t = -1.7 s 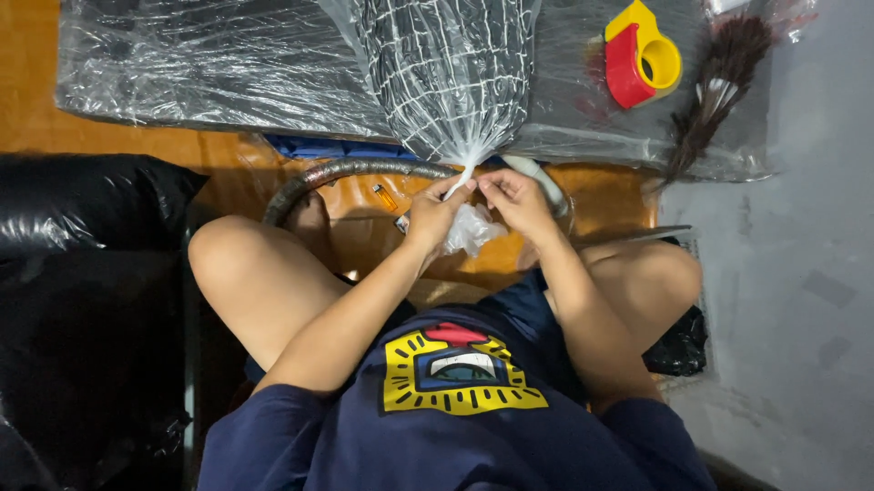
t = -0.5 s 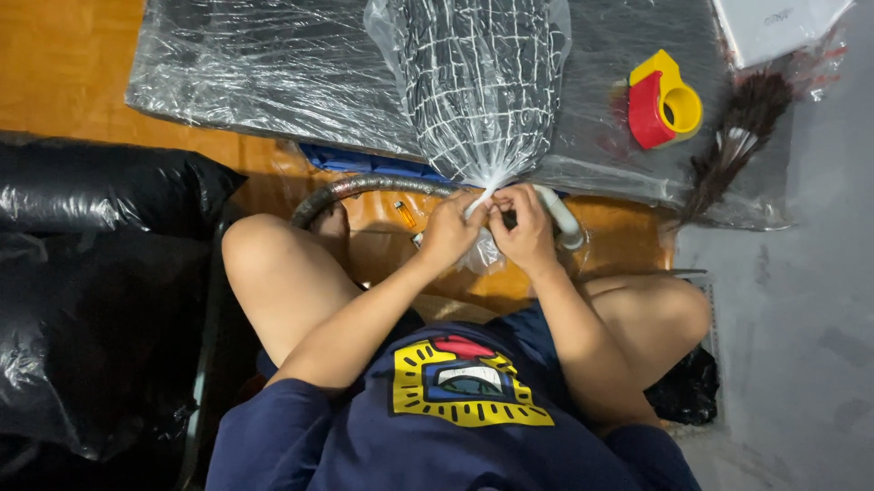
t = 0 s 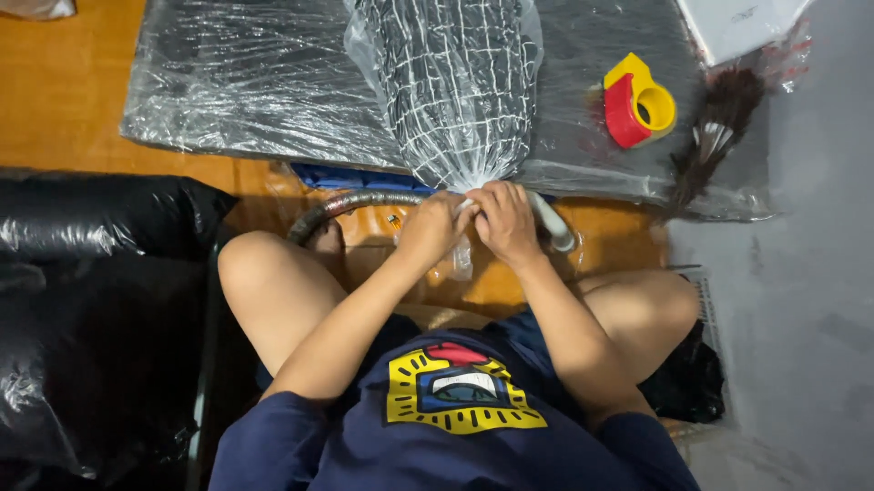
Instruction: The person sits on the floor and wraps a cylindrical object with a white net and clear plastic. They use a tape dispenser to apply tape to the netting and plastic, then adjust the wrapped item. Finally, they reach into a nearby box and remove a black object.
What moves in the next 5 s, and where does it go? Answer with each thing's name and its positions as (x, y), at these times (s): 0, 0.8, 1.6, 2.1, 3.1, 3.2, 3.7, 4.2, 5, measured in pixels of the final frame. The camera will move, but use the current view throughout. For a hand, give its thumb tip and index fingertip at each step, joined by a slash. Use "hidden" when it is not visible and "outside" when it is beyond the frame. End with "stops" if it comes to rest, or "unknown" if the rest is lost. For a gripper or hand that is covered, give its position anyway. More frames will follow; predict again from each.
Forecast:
black white-grid pillow in clear plastic bag: (453, 93) (457, 105) (457, 104) (461, 85) (444, 64) (440, 58) (433, 68) (434, 61) (431, 45)
left hand: (473, 212)/(468, 206) (474, 213)/(465, 189) (468, 195)/(471, 195) (469, 198)/(480, 173) (454, 143)/(471, 125) (445, 143)/(461, 120) (433, 167)/(456, 109) (444, 137)/(487, 92) (438, 147)/(473, 55)
right hand: (477, 207)/(469, 195) (469, 204)/(475, 193) (467, 208)/(475, 195) (473, 198)/(483, 193) (464, 174)/(474, 122) (465, 167)/(471, 110) (467, 167)/(459, 125) (479, 128)/(498, 118) (467, 90)/(482, 40)

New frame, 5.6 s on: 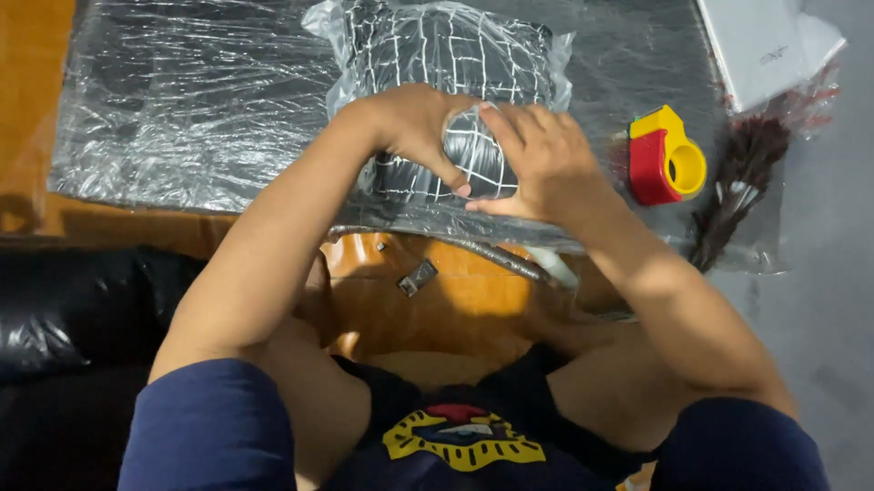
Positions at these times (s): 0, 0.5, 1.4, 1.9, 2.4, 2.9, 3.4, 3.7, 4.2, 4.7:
black white-grid pillow in clear plastic bag: (457, 98) (452, 93) (480, 172) (471, 145) (475, 136) (474, 142) (464, 125) (466, 114) (458, 119) (450, 137)
left hand: (464, 198)/(483, 98) (482, 188)/(480, 49) (484, 264)/(468, 169) (481, 182)/(449, 141) (495, 147)/(467, 84) (527, 156)/(477, 81) (531, 96)/(467, 64) (517, 51)/(462, 30) (514, 67)/(453, 79) (510, 117)/(460, 71)
right hand: (471, 215)/(486, 110) (478, 197)/(479, 108) (498, 256)/(500, 167) (489, 175)/(499, 154) (490, 141)/(500, 135) (492, 81)/(488, 76) (458, 16)/(480, 41) (456, 21)/(483, 33) (457, 41)/(478, 43) (451, 62)/(457, 71)

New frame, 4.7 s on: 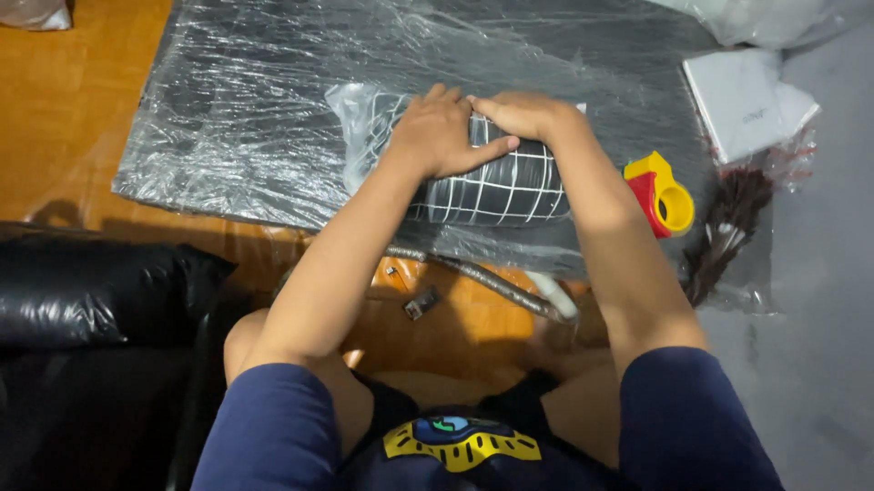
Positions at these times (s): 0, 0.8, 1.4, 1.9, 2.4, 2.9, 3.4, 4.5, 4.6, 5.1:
black white-grid pillow in clear plastic bag: (464, 161) (485, 188) (478, 197) (479, 216) (477, 215) (475, 209) (479, 217) (524, 190) stops
left hand: (517, 144)/(475, 107) (481, 258)/(514, 130) (474, 274)/(478, 168) (473, 287)/(481, 177) (469, 291)/(489, 196) (472, 289)/(482, 175) (463, 275)/(459, 185) (516, 249)/(536, 154) (521, 250)/(537, 159) (508, 272)/(556, 188)
right hand: (468, 98)/(473, 108) (486, 176)/(507, 168) (484, 264)/(495, 155) (483, 277)/(505, 162) (499, 206)/(504, 163) (488, 199)/(509, 158) (467, 275)/(506, 163) (524, 245)/(569, 158) (524, 247)/(568, 162) (512, 269)/(564, 179)

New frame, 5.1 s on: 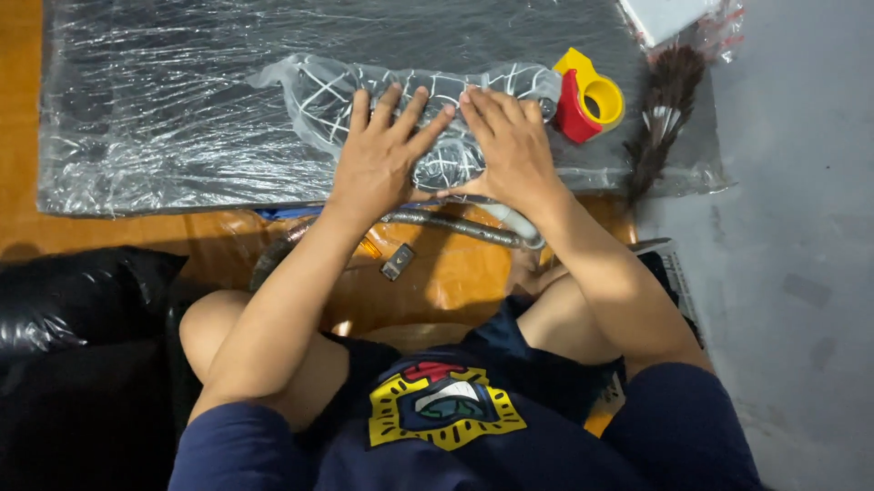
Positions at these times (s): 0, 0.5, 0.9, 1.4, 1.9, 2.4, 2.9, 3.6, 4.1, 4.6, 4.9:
black white-grid pillow in clear plastic bag: (430, 120) (422, 133) (434, 125) (434, 120) (407, 125) (393, 130) (393, 131) (399, 119) (394, 95) (401, 105) (404, 110)
red and yellow tape dispenser: (587, 100) (587, 100) (586, 95) (631, 72) (513, 37) (445, 82) (444, 80) (427, 91) (429, 138) (455, 248) (461, 263)
left hand: (438, 205)/(453, 108) (396, 166)/(454, 125) (426, 196)/(450, 127) (427, 152)/(455, 122) (414, 157)/(452, 116) (428, 157)/(449, 118) (424, 155)/(442, 114) (410, 139)/(422, 94) (430, 166)/(405, 71) stops
right hand: (440, 201)/(464, 98) (534, 92)/(533, 43) (564, 127)/(589, 105) (623, 83)/(644, 97) outside (443, 22)/(443, 43) (443, 15)/(447, 54) (428, 46)/(420, 70) (435, 117)/(431, 128) (460, 266)/(457, 257) (470, 284)/(463, 275)

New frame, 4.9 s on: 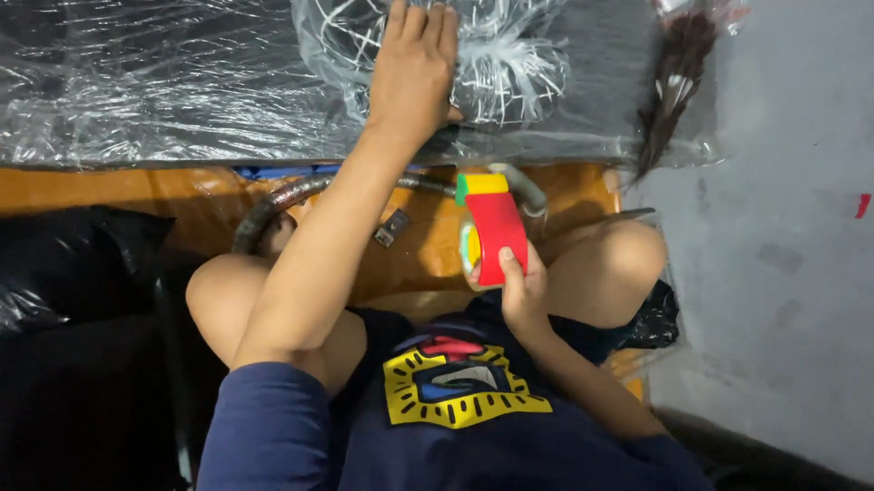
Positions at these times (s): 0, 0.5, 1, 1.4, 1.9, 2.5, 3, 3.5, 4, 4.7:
black white-grid pillow in clear plastic bag: (437, 55) (450, 61) (444, 68) (445, 51) (446, 49) (460, 49) (497, 60) (455, 68) (418, 66) (419, 64)
red and yellow tape dispenser: (492, 228) (456, 248) (605, 162) (617, 67) (609, 106) stops
black plastic bag: (653, 318) (653, 318) (653, 318) (653, 318) (653, 318) (653, 318) (653, 318) (653, 318) (653, 318) (655, 273)
left hand: (458, 119)/(448, 8) (468, 123)/outside (462, 127)/(449, 1) (469, 128)/outside (471, 127)/outside (470, 139)/(461, 6) (491, 131)/outside (429, 118)/(407, 41) (390, 115)/(388, 115) (398, 117)/(377, 113)
right hand: (506, 249)/(494, 240) (463, 238)/(456, 244) (598, 172)/(614, 180) (591, 87)/(620, 80) (518, 149)/(511, 160) (472, 135)/(455, 142) (469, 140)/(457, 156) (647, 254)/(643, 253) (657, 305)/(683, 313) (650, 293)/(653, 295)

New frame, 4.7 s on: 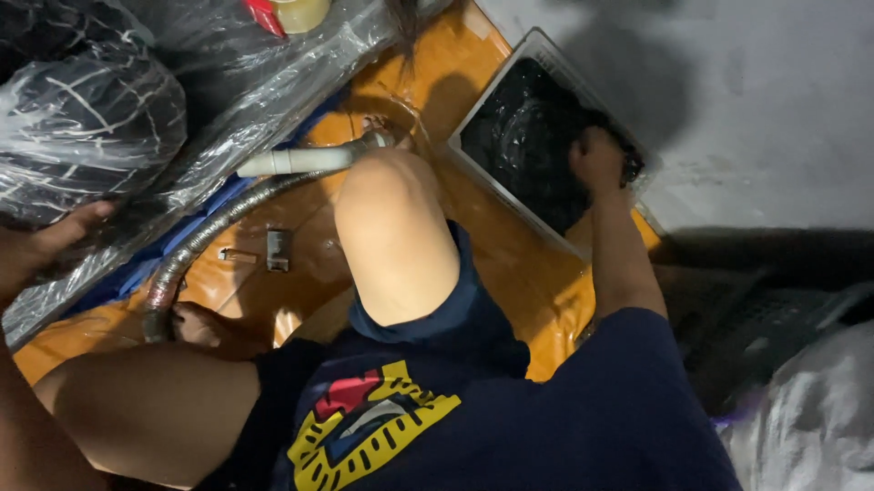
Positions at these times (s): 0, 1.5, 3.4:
black white-grid pillow in clear plastic bag: (82, 123) hidden (32, 176)
black plastic bag: (544, 139) (639, 172) (531, 242)
right hand: (577, 143)/(583, 142) (758, 99)/(763, 105) (598, 158)/(630, 162)

